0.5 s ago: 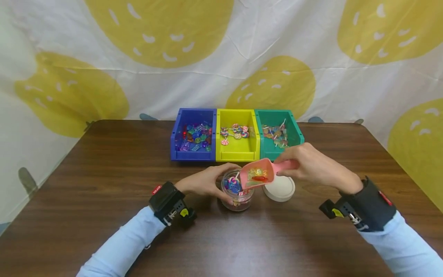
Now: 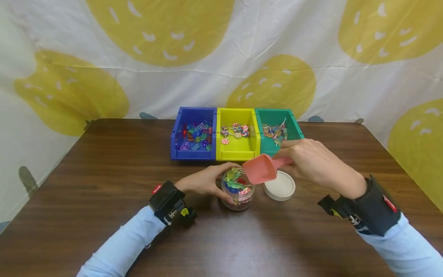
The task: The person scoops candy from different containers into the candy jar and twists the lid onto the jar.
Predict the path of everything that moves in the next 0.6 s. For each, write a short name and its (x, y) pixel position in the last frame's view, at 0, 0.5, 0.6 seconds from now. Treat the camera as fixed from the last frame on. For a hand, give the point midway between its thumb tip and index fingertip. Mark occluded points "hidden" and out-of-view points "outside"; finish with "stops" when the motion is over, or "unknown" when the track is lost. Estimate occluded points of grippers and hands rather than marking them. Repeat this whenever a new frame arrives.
pink plastic scoop: (264, 168) (262, 152) (257, 143)
right hand: (270, 166) (268, 152) (263, 144)

